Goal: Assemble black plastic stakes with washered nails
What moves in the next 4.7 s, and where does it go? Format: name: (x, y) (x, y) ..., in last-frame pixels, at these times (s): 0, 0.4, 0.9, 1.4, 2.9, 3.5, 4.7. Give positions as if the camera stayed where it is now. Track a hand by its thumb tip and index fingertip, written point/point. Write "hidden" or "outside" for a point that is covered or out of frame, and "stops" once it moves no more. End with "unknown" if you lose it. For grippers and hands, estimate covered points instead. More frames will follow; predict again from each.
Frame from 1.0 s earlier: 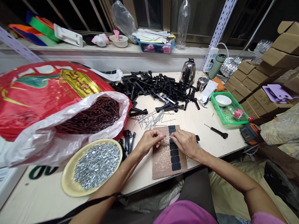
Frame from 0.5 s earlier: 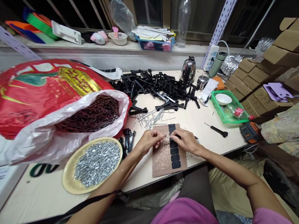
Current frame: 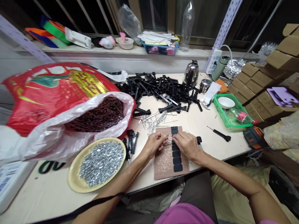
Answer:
black plastic stake with nail: (191, 139) (190, 137) (191, 139) (185, 139) (200, 144) (200, 146) (198, 149)
left hand: (173, 134)/(165, 140) (172, 131)/(167, 138) (174, 134)/(170, 142) (168, 134)/(170, 141) (182, 142)/(176, 149) (181, 141)/(175, 147) (178, 151)/(171, 155)
right hand: (176, 137)/(176, 140) (175, 137)/(175, 139) (179, 140)/(177, 143) (174, 140)/(175, 140) (182, 144)/(181, 145) (182, 143)/(180, 144) (176, 150)/(176, 148)

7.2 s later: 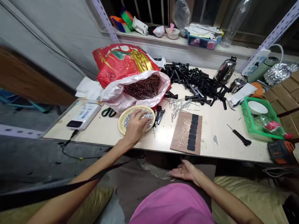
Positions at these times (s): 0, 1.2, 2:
black plastic stake with nail: (183, 161) (172, 115) (153, 112)
left hand: (149, 119)/(150, 121) (147, 122)/(148, 125) (144, 113)/(139, 113)
right hand: (174, 157)/(170, 167) (163, 123)/(163, 125) (149, 118)/(149, 117)

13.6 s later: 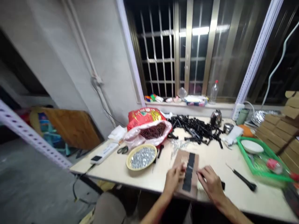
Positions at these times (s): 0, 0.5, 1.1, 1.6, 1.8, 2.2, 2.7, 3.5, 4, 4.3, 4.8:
black plastic stake with nail: (216, 182) (211, 185) (206, 176) (206, 172) (205, 177) (196, 171) (183, 177) (178, 192) (178, 181) (180, 178) (178, 180)
left hand: (180, 165)/(184, 166) (188, 167)/(188, 170) (183, 168)/(186, 166) unknown
right hand: (199, 172)/(196, 175) (194, 174)/(192, 176) (192, 170)/(189, 173) (193, 165)/(188, 165) (190, 167)/(189, 171) (190, 165)/(189, 168) (193, 157)/(190, 154) (192, 164)/(194, 168) (188, 162)/(187, 164) (193, 167)/(190, 165) (231, 170)/(229, 169)

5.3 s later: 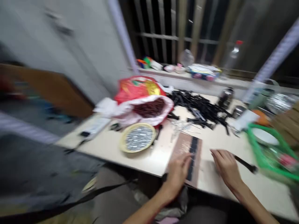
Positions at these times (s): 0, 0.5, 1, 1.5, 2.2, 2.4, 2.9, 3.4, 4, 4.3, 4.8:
green-handled scissors: (116, 127) (116, 127) (120, 119) (100, 124) (170, 155) (172, 155) (171, 153) (171, 155) (170, 153) (172, 155) (193, 139)
black plastic stake with nail: (167, 176) hidden hidden hidden (144, 179) (151, 173) (155, 170) (153, 172) (153, 174) (150, 175) (152, 170)
left hand: (189, 160)/(193, 157) (121, 174)/(137, 166) unknown
right hand: (212, 153)/(208, 151) (112, 130)/(114, 134) (109, 116)/(114, 117) (92, 124)/(96, 120) (173, 157)/(165, 146) (177, 154)/(168, 146) (174, 155)/(168, 146) (172, 160)/(166, 148) (175, 154)/(168, 145) (178, 153)/(169, 147) (193, 143)/(190, 135)

